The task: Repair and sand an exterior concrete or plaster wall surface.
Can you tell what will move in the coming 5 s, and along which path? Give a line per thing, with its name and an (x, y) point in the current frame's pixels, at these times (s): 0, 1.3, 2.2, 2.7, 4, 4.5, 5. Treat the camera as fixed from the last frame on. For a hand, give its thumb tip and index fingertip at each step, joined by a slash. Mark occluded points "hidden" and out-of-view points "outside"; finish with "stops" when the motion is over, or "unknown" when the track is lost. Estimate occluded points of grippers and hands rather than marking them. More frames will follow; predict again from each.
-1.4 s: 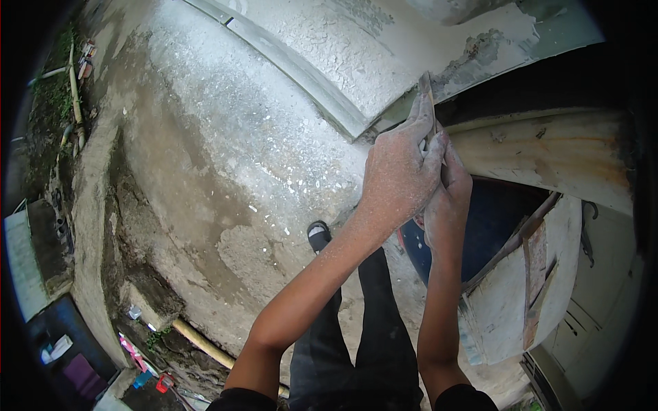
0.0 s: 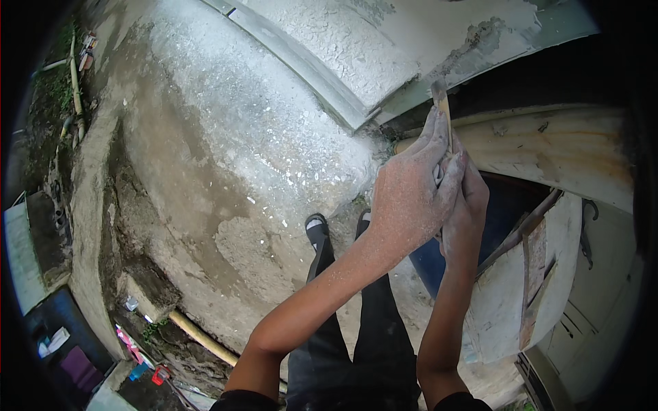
metal putty knife with black handle: (447, 132) (415, 121) (420, 122) (419, 147) (413, 147) (415, 149) (424, 137)
folded piece of whitish sandpaper: hidden hidden (403, 139) (375, 187) (392, 161) (379, 176) (387, 162)
left hand: (458, 153)/(442, 129) (412, 121)/(388, 97) (426, 125)/(415, 117) (401, 160)/(382, 146) (416, 144)/(411, 125) (405, 150)/(406, 144) (418, 140)/(414, 125)
right hand: (460, 155)/(445, 132) (422, 139)/(416, 116) (418, 167)/(428, 130) (421, 164)/(424, 129) (418, 188)/(422, 149) (406, 195)/(410, 149) (415, 183)/(415, 152)

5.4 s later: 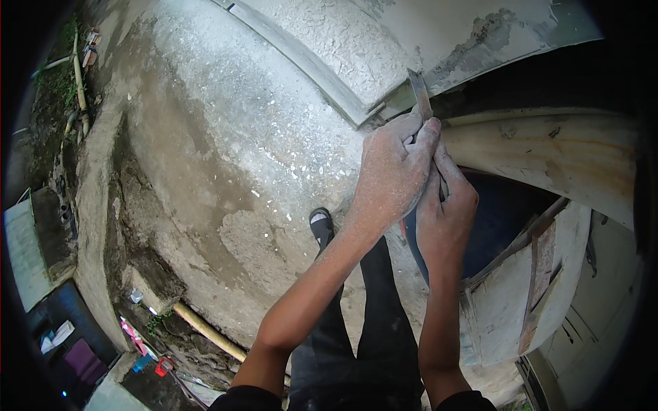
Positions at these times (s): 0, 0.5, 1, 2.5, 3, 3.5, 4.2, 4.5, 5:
metal putty knife with black handle: (429, 123) (427, 101) (447, 101) (436, 120) (431, 92) (433, 111) (326, 327) (252, 326) (241, 286)
folded piece of whitish sandpaper: hidden hidden hidden hidden hidden hidden (290, 362) (221, 355) (215, 331)
left hand: (433, 128)/(425, 139) (435, 104)/(425, 116) (453, 120)/(439, 123) (446, 130)/(435, 124) (441, 122)/(430, 128) (443, 114)/(434, 114) (290, 332)/(304, 334) (210, 336)/(239, 320) (202, 285)/(235, 275)
right hand: (430, 167)/(435, 136) (432, 142)/(429, 113) (459, 133)/(449, 108) (451, 137)/(437, 109) (446, 123)/(432, 100) (443, 128)/(435, 104) (318, 352)/(328, 333) (273, 358)/(281, 336) (253, 337)/(274, 315)

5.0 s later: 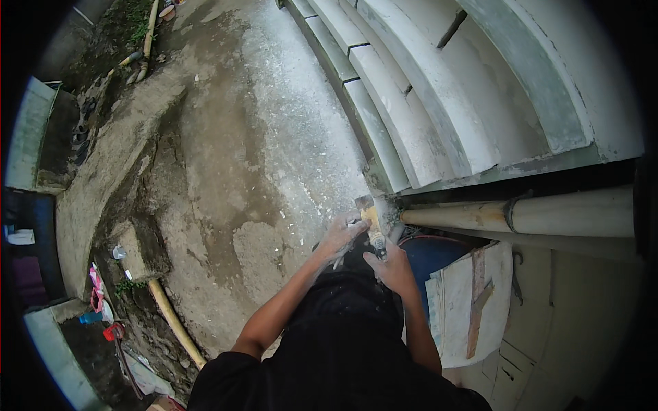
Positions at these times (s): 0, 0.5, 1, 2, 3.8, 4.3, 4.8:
metal putty knife with black handle: (374, 230) (398, 164) (426, 141) (426, 135) (435, 151) stops
folded piece of whitish sandpaper: (341, 255) (384, 162) hidden hidden hidden hidden hidden
left hand: (370, 221)/(371, 226) (392, 160)/(385, 145) (428, 144)/(421, 136) (434, 144)/(422, 136) (435, 163)/(430, 153) (434, 162)/(428, 154) (434, 154)/(429, 151)
right hand: (369, 255)/(379, 248) (395, 181)/(394, 178) (419, 155)/(432, 146) (420, 158)/(430, 146) (421, 173)/(432, 169) (416, 171)/(425, 167) (422, 166)/(430, 160)

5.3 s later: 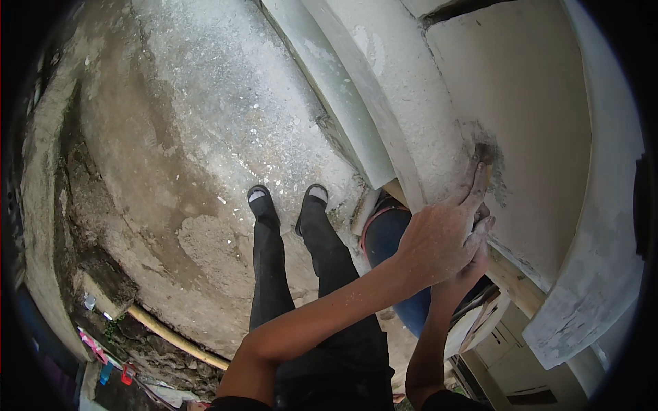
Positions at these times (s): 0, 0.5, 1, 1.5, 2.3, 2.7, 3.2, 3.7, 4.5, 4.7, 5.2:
metal putty knife with black handle: (482, 188) (484, 189) (478, 177) (475, 186) (467, 166) (440, 144) (456, 106) (457, 104) (457, 120) (456, 126) (394, 284)
left hand: (481, 213)/(469, 176) (487, 205)/(474, 173) (486, 203)/(470, 157) (476, 215)/(465, 173) (482, 200)/(461, 177) (448, 165)/(425, 136) (470, 147)/(449, 135) (474, 132)/(453, 128) (467, 151)/(445, 141) (462, 173)/(446, 151) (206, 298)/(191, 270)
right hand: (449, 222)/(461, 210) (454, 214)/(474, 194) (446, 216)/(462, 199) (433, 230)/(452, 212) (448, 210)/(456, 195) (432, 186)/(449, 152) (449, 152)/(442, 154) (441, 149)/(444, 148) (433, 170)/(436, 164) (440, 174)/(444, 151) (400, 293)/(403, 276)

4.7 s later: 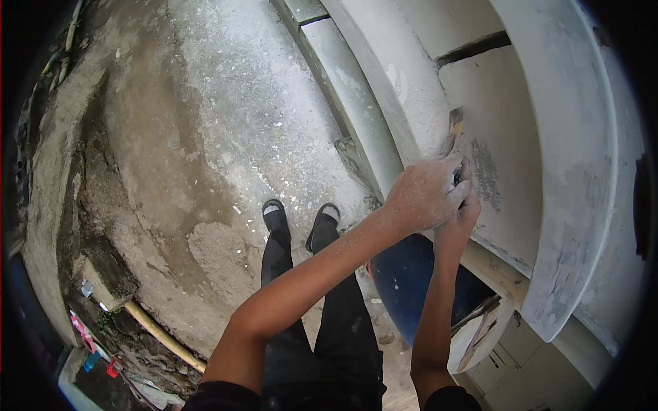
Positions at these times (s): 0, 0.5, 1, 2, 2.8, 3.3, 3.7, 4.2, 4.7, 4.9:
metal putty knife with black handle: (458, 149) (402, 288) (372, 254) (443, 91) (453, 108) (444, 91) (443, 91) (442, 89) (445, 102) (431, 79)
folded piece of whitish sandpaper: hidden (215, 283) (231, 269) (451, 103) (458, 130) (448, 111) (452, 120) (448, 109) (445, 124) (437, 102)
left hand: (461, 185)/(450, 169) (228, 287)/(217, 259) (226, 256)/(232, 234) (441, 118)/(444, 94) (450, 135)/(454, 109) (443, 123)/(445, 112) (439, 121)/(448, 102) (439, 113)/(446, 105) (436, 132)/(440, 116) (426, 115)/(429, 96)
right hand: (445, 187)/(448, 170) (408, 295)/(410, 282) (369, 286)/(383, 265) (421, 139)/(432, 133) (429, 153)/(443, 140) (425, 140)/(437, 131) (428, 130)/(449, 104) (427, 126)/(440, 115) (429, 141)/(453, 113) (418, 128)/(429, 90)

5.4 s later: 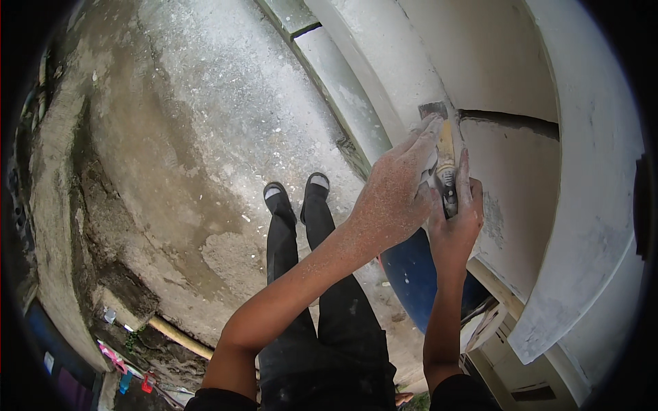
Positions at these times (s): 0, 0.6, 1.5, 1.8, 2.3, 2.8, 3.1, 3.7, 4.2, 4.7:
metal putty knife with black handle: (444, 159) (464, 129) (436, 156) (375, 221) (146, 294) hidden hidden hidden hidden hidden
folded piece of whitish sandpaper: (426, 177) (471, 153) (342, 144) (217, 250) (204, 340) (101, 399) hidden hidden hidden hidden
left hand: (420, 181)/(433, 123) (457, 169)/(466, 149) (340, 160)/(354, 113) (223, 254)/(225, 239) (187, 308)/(208, 289) unknown
right hand: (440, 194)/(457, 157) (450, 182)/(464, 151) (423, 192)/(453, 144) (362, 254)/(376, 204) (204, 333)/(150, 271) unknown

